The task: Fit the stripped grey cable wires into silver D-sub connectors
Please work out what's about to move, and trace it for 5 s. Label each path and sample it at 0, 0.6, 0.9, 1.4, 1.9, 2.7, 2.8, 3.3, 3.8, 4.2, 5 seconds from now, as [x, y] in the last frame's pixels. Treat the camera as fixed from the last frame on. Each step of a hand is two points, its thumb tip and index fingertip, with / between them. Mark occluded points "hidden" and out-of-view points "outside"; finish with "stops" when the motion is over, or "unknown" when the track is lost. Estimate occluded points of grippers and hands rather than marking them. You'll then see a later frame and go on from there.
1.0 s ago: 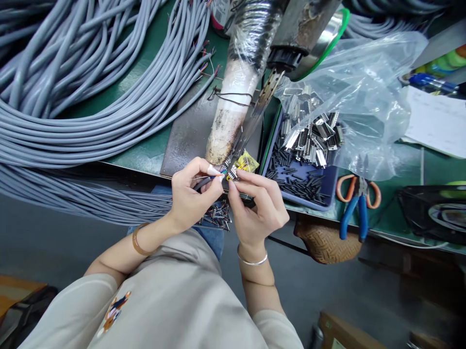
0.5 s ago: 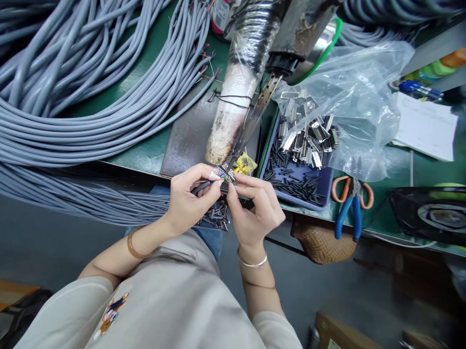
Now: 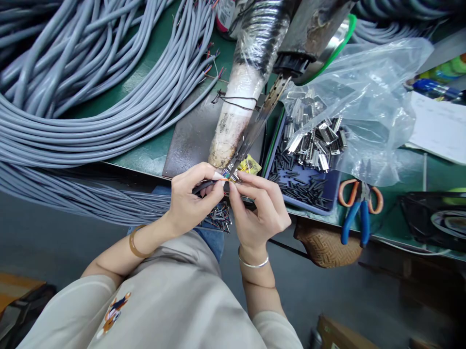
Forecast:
silver D-sub connector: [232, 174] [229, 186] [231, 193] [228, 189] [228, 188] [229, 179] [229, 178] [231, 173] [232, 173] [233, 171] [236, 208]
grey cable with stripped wires: [206, 185] [204, 195] [202, 197] [202, 195] [202, 196] [205, 188] [205, 186] [205, 184] [207, 186] [206, 184] [201, 216]
thin solder wire: hidden [265, 159] [270, 176] [245, 169] [243, 169] [251, 164] [252, 165] [248, 164] [251, 164] [248, 162] [250, 167]
left hand: [223, 183]/[221, 187] [218, 201]/[215, 201] [213, 206]/[210, 204] [214, 201]/[215, 196] [215, 202]/[213, 203] [223, 187]/[218, 189] [222, 185]/[217, 188] [223, 181]/[219, 186] [222, 182]/[222, 187] [221, 180]/[221, 187] [217, 224]/[229, 218]
right hand: [231, 185]/[232, 189] [241, 194]/[242, 200] [289, 233]/[321, 236] [233, 199]/[234, 202] [233, 200]/[235, 203] [232, 193]/[233, 199] [232, 191]/[233, 197] [230, 189]/[231, 193] [232, 187]/[233, 191] [230, 186]/[231, 188] [239, 195]/[244, 204]

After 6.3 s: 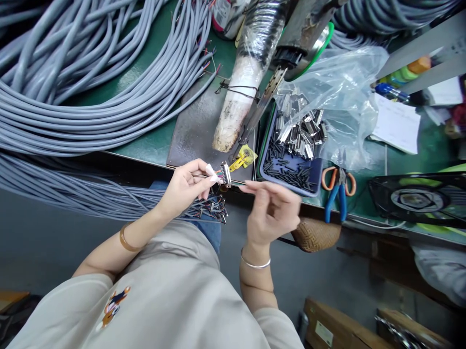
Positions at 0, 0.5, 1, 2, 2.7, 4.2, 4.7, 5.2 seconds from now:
silver D-sub connector: [226, 174] [231, 164] [234, 158] [234, 167] [235, 155] [230, 198] [246, 221] [232, 198]
grey cable with stripped wires: [202, 177] [209, 173] [211, 170] [209, 175] [209, 169] [199, 196] [218, 213] [212, 187]
thin solder wire: [255, 161] [256, 152] [253, 143] [251, 148] [253, 143] [297, 127] [272, 130] [262, 154]
left hand: [224, 178]/[211, 179] [224, 173]/[220, 175] [224, 165]/[222, 168] [230, 175]/[222, 175] [225, 167]/[224, 170] [209, 202]/[206, 199] [242, 220]/[240, 228] [233, 193]/[228, 190]
right hand: [258, 189]/[265, 181] [235, 179]/[236, 184] [236, 171]/[237, 175] [244, 175]/[245, 179] [235, 169]/[236, 172] [294, 168]/[289, 175] [281, 164]/[283, 166] [255, 183]/[249, 189]

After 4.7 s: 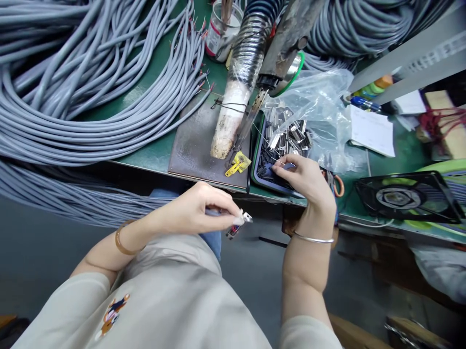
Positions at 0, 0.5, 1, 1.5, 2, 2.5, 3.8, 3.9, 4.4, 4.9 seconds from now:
silver D-sub connector: [244, 220] [230, 200] [236, 199] [239, 189] [232, 182] [228, 176] [233, 165] [233, 165] [231, 164] [229, 166]
grey cable with stripped wires: [218, 213] [212, 190] [213, 192] [211, 188] [208, 191] [206, 183] [207, 173] stops
thin solder wire: [264, 139] [255, 159] [257, 161] [256, 159] [258, 161] [259, 157] stops
small black heat-shrink sleeve: hidden [240, 186] [230, 188] [227, 185] hidden hidden hidden hidden hidden hidden
left hand: [240, 219]/[239, 227] [232, 195]/[227, 193] [230, 200]/[225, 191] [229, 192]/[221, 192] [228, 192]/[223, 194] [228, 187]/[217, 185] [226, 168]/[220, 169] [227, 168]/[221, 169] [226, 168]/[220, 171] [226, 172]/[220, 174]
right hand: [273, 169]/[276, 171] [251, 186]/[246, 191] [230, 187]/[231, 197] [237, 190]/[235, 181] [237, 186]/[234, 177] [267, 189]/[261, 187] [234, 175]/[237, 180] [234, 174]/[236, 177] [232, 173]/[232, 174] [231, 176]/[231, 179]

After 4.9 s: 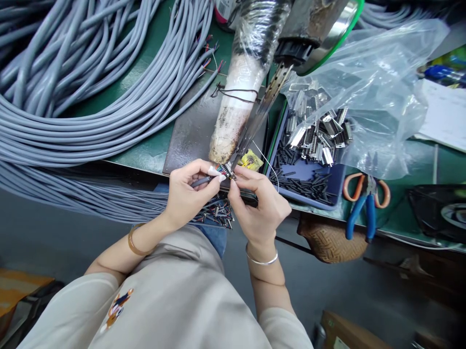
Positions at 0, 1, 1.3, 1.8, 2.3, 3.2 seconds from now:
silver D-sub connector: [229, 172] [230, 191] [226, 203] [223, 209] stops
grey cable with stripped wires: [202, 181] [200, 189] [198, 191] [196, 194] [194, 197] [193, 199]
thin solder wire: [267, 160] [263, 165] [261, 165] [259, 168] [258, 171] [254, 178]
left hand: [225, 178]/[217, 181] [231, 192]/[217, 189] [228, 194]/[217, 192] [225, 195]/[216, 194] [223, 197]/[213, 197] [218, 201]/[212, 202]
right hand: [232, 183]/[231, 188] [234, 194]/[236, 199] [234, 195]/[241, 203] [231, 198]/[240, 205] [230, 200]/[236, 206] [247, 204]/[243, 203]

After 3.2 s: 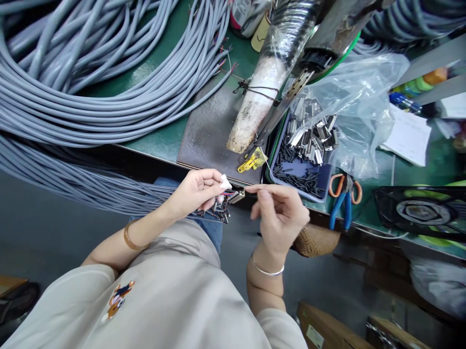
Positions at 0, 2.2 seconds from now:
left hand: [236, 187]/[226, 190] [189, 131]/[182, 119]

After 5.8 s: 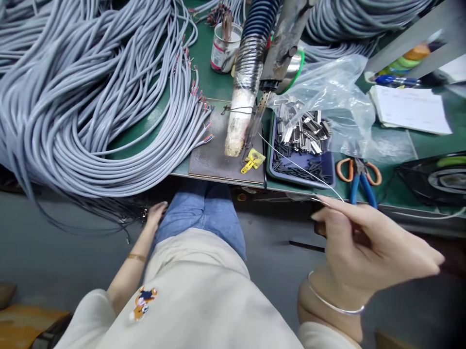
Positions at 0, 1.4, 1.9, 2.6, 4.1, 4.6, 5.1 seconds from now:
thin solder wire: [302, 170] [306, 156] [260, 166] stops
grey cable with stripped wires: hidden [185, 217] [160, 213] [173, 208] [174, 210] [170, 215] [170, 215]
left hand: [172, 198]/[170, 198] [264, 231]/[266, 228] [237, 184]/[226, 185] [237, 188]/[235, 186] [243, 191]/[237, 193] [240, 184]/[233, 196] [245, 191]/[235, 198]
right hand: [319, 216]/[311, 196] [395, 173]/[363, 175] [243, 183]/[237, 186] [245, 182]/[243, 188] [245, 186]/[243, 190] [257, 180]/[250, 184] [241, 189]/[239, 192]

